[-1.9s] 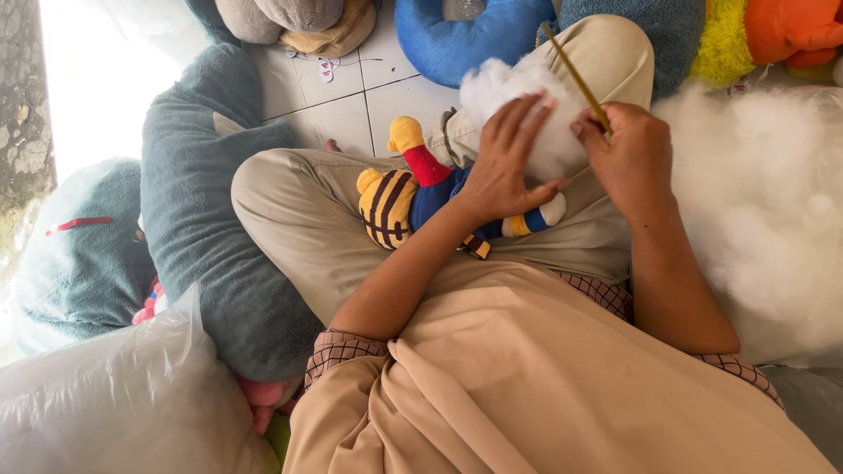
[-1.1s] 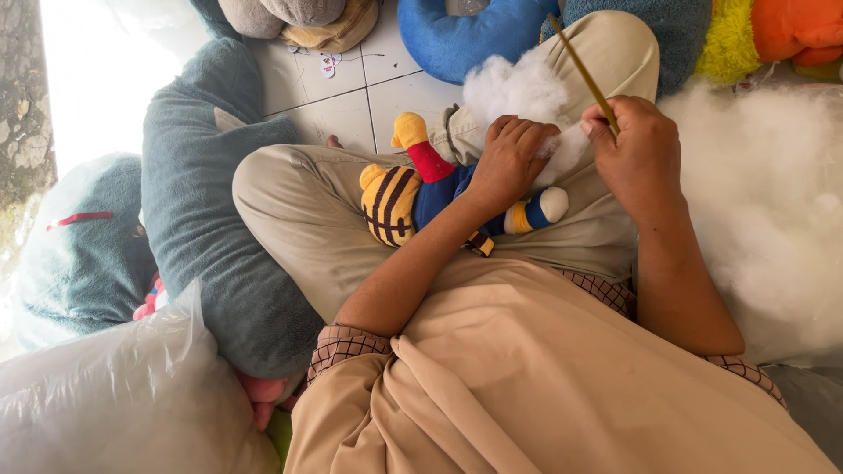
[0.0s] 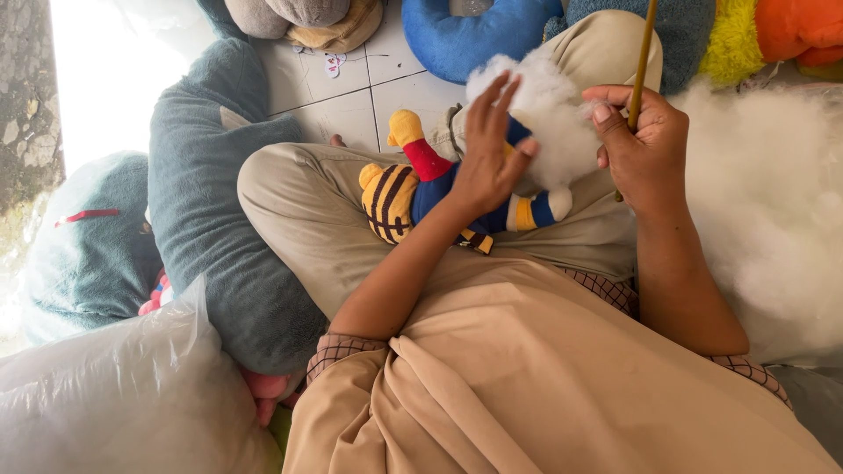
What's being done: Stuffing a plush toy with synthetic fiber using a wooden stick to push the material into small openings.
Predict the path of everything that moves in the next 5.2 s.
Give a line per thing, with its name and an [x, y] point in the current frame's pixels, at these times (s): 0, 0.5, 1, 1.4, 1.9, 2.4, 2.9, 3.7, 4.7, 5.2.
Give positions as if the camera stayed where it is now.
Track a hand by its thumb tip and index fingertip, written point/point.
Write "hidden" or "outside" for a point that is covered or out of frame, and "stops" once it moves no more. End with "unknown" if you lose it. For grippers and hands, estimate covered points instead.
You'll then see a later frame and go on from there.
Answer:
striped plush tiger in blue overalls: [441, 198] [458, 193] [458, 195] [461, 194] [461, 194] [461, 194] [460, 192] [464, 193] [471, 199] [472, 202]
thin wooden stick: [637, 95] [490, 146] [467, 184] [505, 164] [567, 144] [551, 145] [521, 166] [563, 88] [599, 91] [590, 88]
small clump of white stuffing fiber: [543, 113] [529, 111] [529, 111] [529, 111] [529, 111] [529, 111] [529, 111] [575, 100] [565, 97] [575, 139]
left hand: [531, 143]/[518, 80] [458, 204]/[448, 205] [451, 197]/[455, 200] [446, 197]/[450, 200] [446, 199]/[451, 202] [446, 198]/[453, 203] [450, 199]/[457, 205] [522, 86]/[496, 76] [547, 116]/[564, 78] [562, 96]/[530, 91]
right hand: [597, 104]/[587, 94] [485, 179]/[481, 164] [470, 190]/[473, 187] [495, 172]/[482, 165] [501, 167]/[497, 173] [485, 163]/[485, 171] [464, 182]/[467, 189] [558, 111]/[589, 77] [573, 103]/[589, 106] [581, 129]/[594, 97]

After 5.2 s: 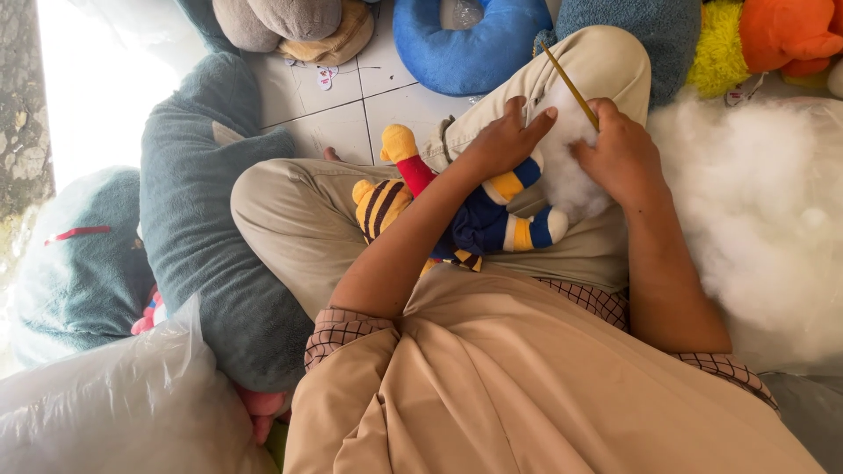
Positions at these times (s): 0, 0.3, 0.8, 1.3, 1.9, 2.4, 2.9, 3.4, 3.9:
striped plush tiger in blue overalls: [468, 216] [462, 210] [463, 212] [439, 207] [439, 206] [439, 206] [439, 206] [450, 209] [448, 210]
thin wooden stick: [582, 103] [546, 118] [610, 107] [590, 86] [581, 109] [589, 95] [626, 116] [503, 150] [451, 185]
small clump of white stuffing fiber: [569, 153] [536, 163] [550, 165] [556, 164] [550, 158] [548, 155] [548, 154] [543, 160] [543, 160]
left hand: [555, 111]/[523, 104] [517, 97]/[504, 116] [496, 97]/[492, 128] [535, 195]/[547, 146] [533, 177]/[532, 135] [574, 169]/[560, 135] [556, 161]/[551, 131] [475, 207]/[450, 195] [441, 200]/[445, 188]
right hand: [574, 143]/[587, 111] [531, 159]/[552, 131] [573, 135]/[589, 119] [585, 130]/[591, 128] [582, 141]/[586, 142] [568, 136]/[570, 135] [567, 146]/[572, 137] [488, 185]/[485, 169] [461, 198]/[462, 194]

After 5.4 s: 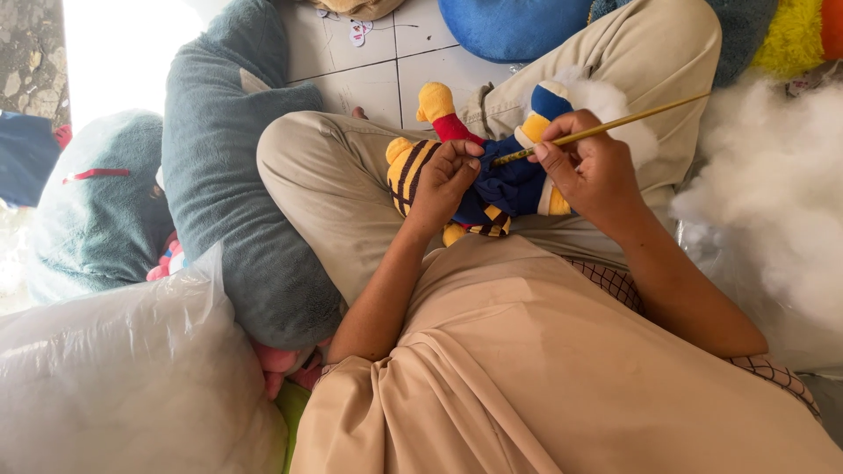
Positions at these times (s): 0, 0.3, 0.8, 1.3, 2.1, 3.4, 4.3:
thin wooden stick: [599, 128] [545, 172] [570, 129] [577, 127] [549, 165] [657, 98] [607, 100]
small clump of white stuffing fiber: [611, 118] [611, 118] [611, 118] [611, 118] [611, 118] [611, 118] [604, 141]
left hand: [474, 160]/[480, 150] [475, 162]/[480, 153] [476, 166]/[481, 156] [475, 168]/[481, 158] [474, 165]/[479, 160] [473, 167]/[482, 162] [592, 137]/[595, 119]
right hand: [540, 141]/[544, 135] [499, 173]/[503, 163] [521, 158]/[520, 153] [531, 153]/[528, 144] [506, 184]/[497, 174] [615, 108]/[603, 127] [605, 129]/[616, 142]

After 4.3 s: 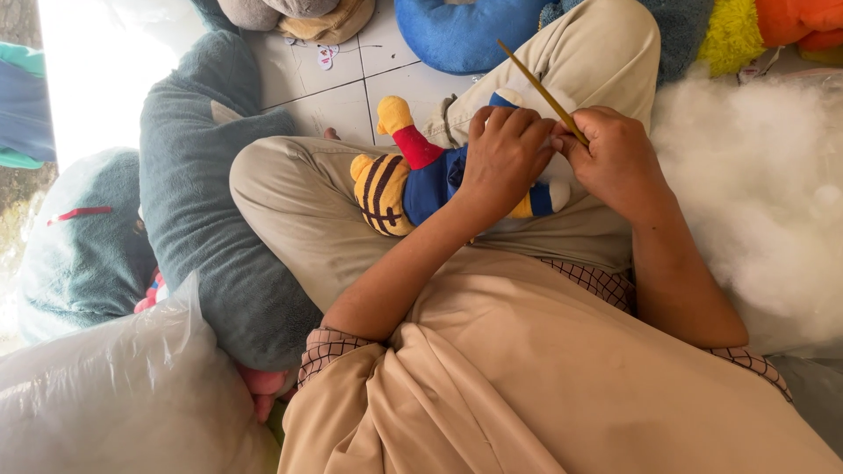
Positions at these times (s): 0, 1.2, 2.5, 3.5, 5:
thin wooden stick: [553, 105] [487, 124] [459, 176] [517, 150] [489, 172]
left hand: [547, 141]/[548, 124] [468, 161]/[455, 130] [436, 173]/[442, 180] [424, 165]/[434, 172] [426, 164]/[435, 173]
right hand: [555, 133]/[567, 144] [484, 164]/[477, 145] [469, 189]/[477, 190] [472, 155]/[468, 157] [455, 176]/[450, 162]

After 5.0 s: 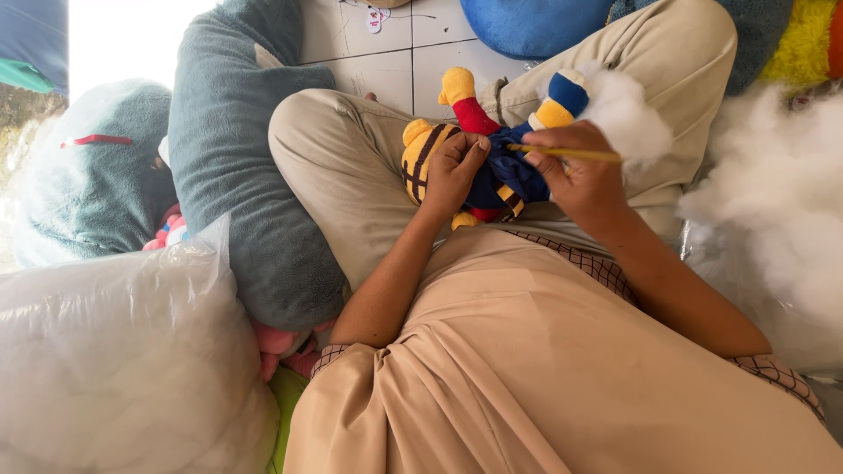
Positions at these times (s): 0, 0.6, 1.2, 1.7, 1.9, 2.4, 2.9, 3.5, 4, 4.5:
thin wooden stick: [561, 151] [546, 171] [567, 145] [625, 132] [624, 103] [587, 112] [587, 105] [545, 137] [539, 127] [501, 146]
small clump of white stuffing fiber: [623, 116] [623, 116] [623, 116] [610, 116] [616, 121] [638, 109] [600, 118] [634, 121] stops
left hand: [485, 138]/[490, 150] [484, 140]/[488, 153] [484, 139]/[490, 151] [540, 136]/[541, 116] [592, 155]/[596, 124] [588, 134]/[581, 135] [568, 123]/[572, 118] [529, 141]/[526, 102] [508, 165]/[496, 166] [491, 161]/[495, 168]
right hand: [524, 150]/[522, 135] [510, 151]/[506, 153] [527, 143]/[528, 142] [611, 139]/[616, 130] [624, 119]/[633, 124] [586, 141]/[597, 99] [600, 130]/[599, 124] [525, 145]/[527, 130] [548, 132]/[541, 126] [512, 158]/[515, 151]

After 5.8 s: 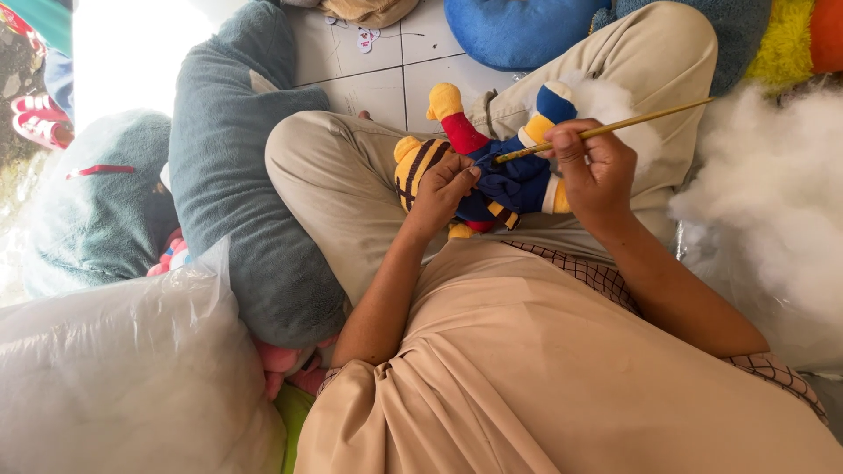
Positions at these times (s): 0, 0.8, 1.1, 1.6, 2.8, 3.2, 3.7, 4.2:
thin wooden stick: [603, 129] [588, 124] [561, 138] [571, 135] [637, 94] [687, 95] [649, 121] [515, 140]
left hand: [475, 167]/[480, 176] [478, 171]/[482, 182] [480, 174]/[482, 184] [480, 175]/[483, 184] [610, 138]/[616, 105] [603, 118]/[602, 129] [542, 142]/[515, 119] [487, 169]/[484, 174]
right hand: [558, 125]/[545, 133] [542, 130]/[531, 139] [516, 148]/[509, 157] [531, 145]/[522, 156] [627, 119]/[626, 124] [648, 113]/[647, 120] [609, 141]/[605, 134] [517, 157]/[521, 139]

